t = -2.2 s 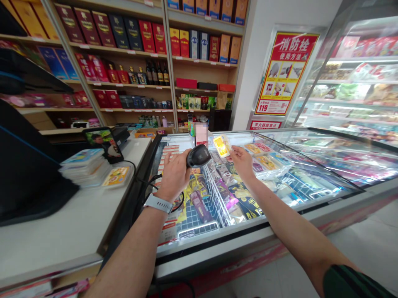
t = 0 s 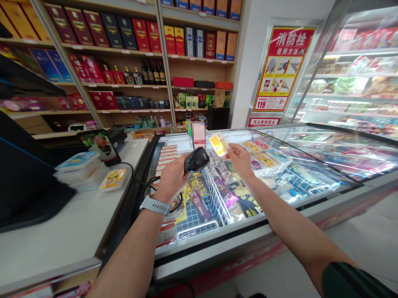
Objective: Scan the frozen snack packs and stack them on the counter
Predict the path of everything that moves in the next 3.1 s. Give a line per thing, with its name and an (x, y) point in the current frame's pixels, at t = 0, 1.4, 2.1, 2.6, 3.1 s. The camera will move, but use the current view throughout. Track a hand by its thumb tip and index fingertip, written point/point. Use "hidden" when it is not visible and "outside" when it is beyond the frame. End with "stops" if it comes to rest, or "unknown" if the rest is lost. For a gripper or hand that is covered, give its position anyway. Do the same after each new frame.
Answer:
yellow-label clear snack pack: (218, 146) (224, 144) (262, 157) stops
right hand: (227, 148)/(227, 145) (233, 150)/(232, 147) (273, 160)/(271, 157) (271, 164)/(267, 163) (271, 165)/(268, 166)

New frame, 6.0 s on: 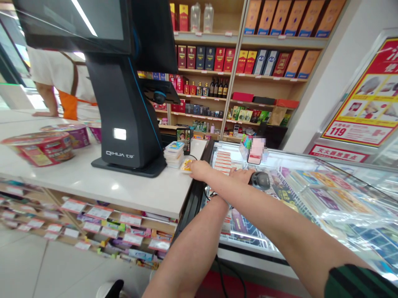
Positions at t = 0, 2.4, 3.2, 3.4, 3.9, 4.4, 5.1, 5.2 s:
black handheld barcode scanner: (260, 180) (257, 180) (257, 174) stops
yellow-label clear snack pack: (187, 166) (275, 171) (279, 182) (277, 181) (279, 177) (278, 172) (282, 167) (283, 167)
left hand: (256, 182)/(254, 175) (247, 184)/(252, 176) (246, 179)/(255, 168) (246, 179)/(255, 168) (246, 179)/(254, 168) (247, 177)/(254, 165) stops
right hand: (191, 174)/(189, 167) (282, 176)/(285, 172) (287, 182)/(286, 179) (282, 184)/(282, 184) (282, 184)/(282, 186) (287, 178)/(287, 176) (291, 174)/(290, 172) (291, 174)/(290, 172)

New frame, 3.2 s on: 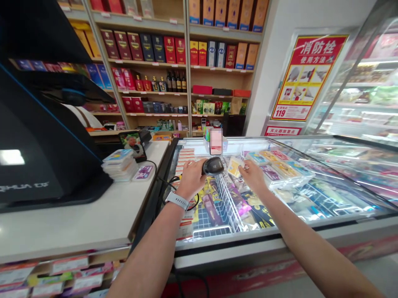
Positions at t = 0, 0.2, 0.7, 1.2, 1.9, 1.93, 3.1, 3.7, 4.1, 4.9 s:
yellow-label clear snack pack: (235, 168) (234, 168) (236, 163) (233, 159) (235, 154) (235, 154) (234, 155) (234, 155) (240, 155) (271, 169)
right hand: (240, 166)/(241, 164) (238, 169)/(239, 169) (238, 169)/(239, 171) (240, 163)/(240, 161) (242, 159)/(242, 157) (242, 159)/(242, 157) (241, 159)/(241, 157) (241, 159)/(241, 157) (248, 160)/(249, 157) (276, 180)/(273, 177)

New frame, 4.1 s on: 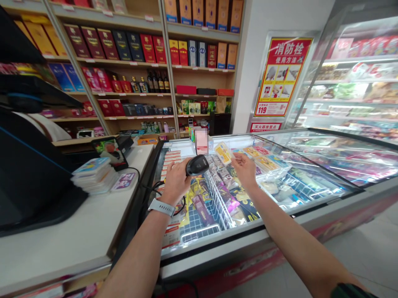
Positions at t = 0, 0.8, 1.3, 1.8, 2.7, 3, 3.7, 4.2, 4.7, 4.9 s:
yellow-label clear snack pack: (223, 154) (253, 164) stops
left hand: (189, 174)/(193, 160) (188, 174)/(193, 160) (189, 173)/(192, 160) (188, 175)/(193, 160) (188, 175)/(194, 160) (188, 175)/(194, 161) (190, 178)/(195, 164) stops
right hand: (232, 157)/(232, 154) (258, 174)/(255, 172) (218, 165)/(214, 160) (208, 158)/(205, 153) (208, 156)/(204, 153) (209, 159)/(206, 154) (205, 150)/(202, 147) (149, 163)/(149, 157) (115, 192)/(123, 180) (113, 198)/(122, 180)

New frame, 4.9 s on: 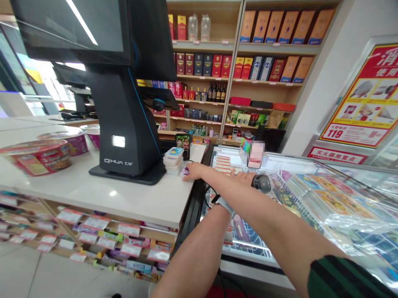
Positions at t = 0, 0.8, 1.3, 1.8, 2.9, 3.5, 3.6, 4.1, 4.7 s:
purple-label clear snack pack: (185, 171) (185, 178) (191, 172) (244, 175) (276, 181) (270, 181) (271, 181) (270, 180) (277, 172)
right hand: (182, 181)/(188, 169) (185, 188)/(187, 179) (194, 166)/(196, 167) (252, 181)/(253, 174) (279, 187)/(282, 185) (273, 189)/(273, 188) (273, 188)/(274, 189) (280, 185)/(279, 183) (290, 178)/(289, 176)

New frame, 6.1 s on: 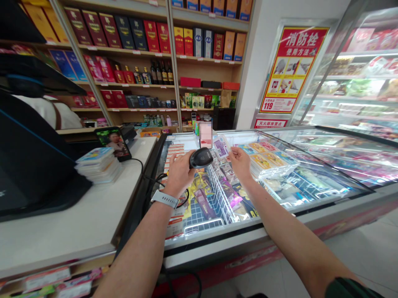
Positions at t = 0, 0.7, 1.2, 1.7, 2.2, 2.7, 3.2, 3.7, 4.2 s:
purple-label clear snack pack: (221, 148) (222, 148) (237, 151) (236, 153) (231, 156) (230, 156) (231, 156) (228, 156) (224, 156)
right hand: (228, 151)/(229, 150) (230, 152)/(229, 149) (239, 156)/(238, 151) (236, 163)/(234, 161) (235, 164)/(232, 165) (233, 165)/(229, 165) (236, 164)/(232, 163) (235, 164)/(231, 162) (230, 162)/(227, 160)

